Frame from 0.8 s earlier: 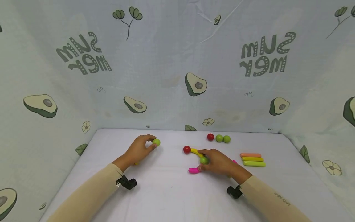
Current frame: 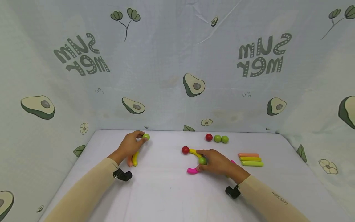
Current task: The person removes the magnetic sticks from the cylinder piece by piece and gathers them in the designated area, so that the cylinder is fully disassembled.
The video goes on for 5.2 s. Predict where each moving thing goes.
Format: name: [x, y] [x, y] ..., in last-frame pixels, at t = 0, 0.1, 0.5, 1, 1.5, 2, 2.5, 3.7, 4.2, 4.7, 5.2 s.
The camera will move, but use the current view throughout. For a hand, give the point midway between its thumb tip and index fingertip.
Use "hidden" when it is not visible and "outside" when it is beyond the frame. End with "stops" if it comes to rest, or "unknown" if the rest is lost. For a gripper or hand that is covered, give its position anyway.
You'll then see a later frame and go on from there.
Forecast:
left hand: [152, 137] [151, 137] [148, 135] [145, 135] [146, 135] [147, 131] [166, 135] [192, 149] [193, 151] [192, 153] [191, 157]

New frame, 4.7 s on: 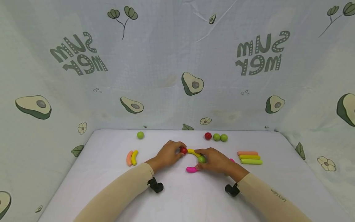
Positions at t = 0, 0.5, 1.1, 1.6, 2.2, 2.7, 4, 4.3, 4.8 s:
red ball: [183, 150] [182, 153] [182, 153] [181, 154] [174, 152] [164, 146] [141, 134] [136, 132] [131, 132]
left hand: [192, 152] [190, 156] [192, 154] [190, 156] [182, 153] [173, 147] [148, 134] [144, 133] [137, 133]

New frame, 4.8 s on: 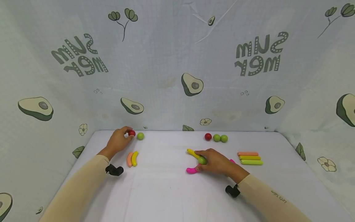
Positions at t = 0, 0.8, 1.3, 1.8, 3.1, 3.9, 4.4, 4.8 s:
left hand: [137, 134] [140, 135] [144, 131] [172, 149] [197, 171] [196, 172] [195, 172] [194, 175]

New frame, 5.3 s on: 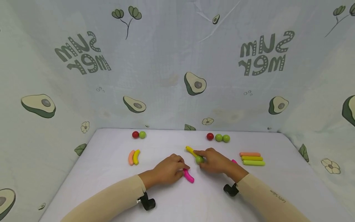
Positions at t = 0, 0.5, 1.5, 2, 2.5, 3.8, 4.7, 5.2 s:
magenta curved stick: [188, 177] [186, 177] [174, 169] [157, 158] [140, 152] [125, 158] stops
green ball: [199, 160] [199, 161] [196, 162] [193, 162] [189, 162] [191, 165] stops
yellow curved stick: [191, 151] [191, 152] [192, 151] [192, 151] [193, 154] [196, 156] stops
left hand: [193, 172] [195, 178] [184, 171] [166, 160] [149, 155] [133, 159] [135, 160] [146, 156]

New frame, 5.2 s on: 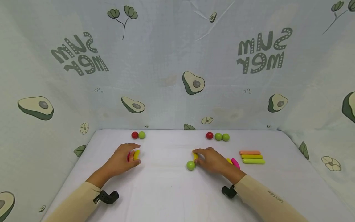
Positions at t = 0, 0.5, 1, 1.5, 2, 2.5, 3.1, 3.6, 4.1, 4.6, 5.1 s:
green ball: [191, 165] [191, 165] [191, 165] [190, 165] [190, 165] [185, 162] [173, 154] [160, 145] [151, 140] [143, 137] [138, 134]
left hand: [146, 156] [174, 167] [191, 169] [198, 167] [198, 167] [193, 164] [181, 156] [167, 147] [158, 142] [150, 138] [145, 135]

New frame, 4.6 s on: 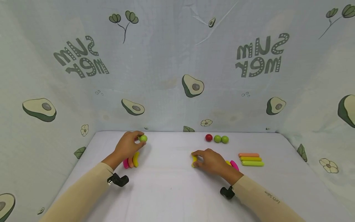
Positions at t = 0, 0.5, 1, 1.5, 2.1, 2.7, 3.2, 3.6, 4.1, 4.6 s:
green ball: [143, 139] [138, 136] [134, 135] [130, 134] [127, 135] stops
yellow curved stick: [195, 159] [195, 159] [195, 160] [195, 160] [194, 160] [194, 161] [192, 165] [191, 166] stops
left hand: [150, 140] [144, 137] [140, 135] [135, 135] [132, 135] stops
right hand: [200, 162] [200, 162] [200, 162] [200, 162] [200, 162] [199, 164] [197, 167] [196, 169] stops

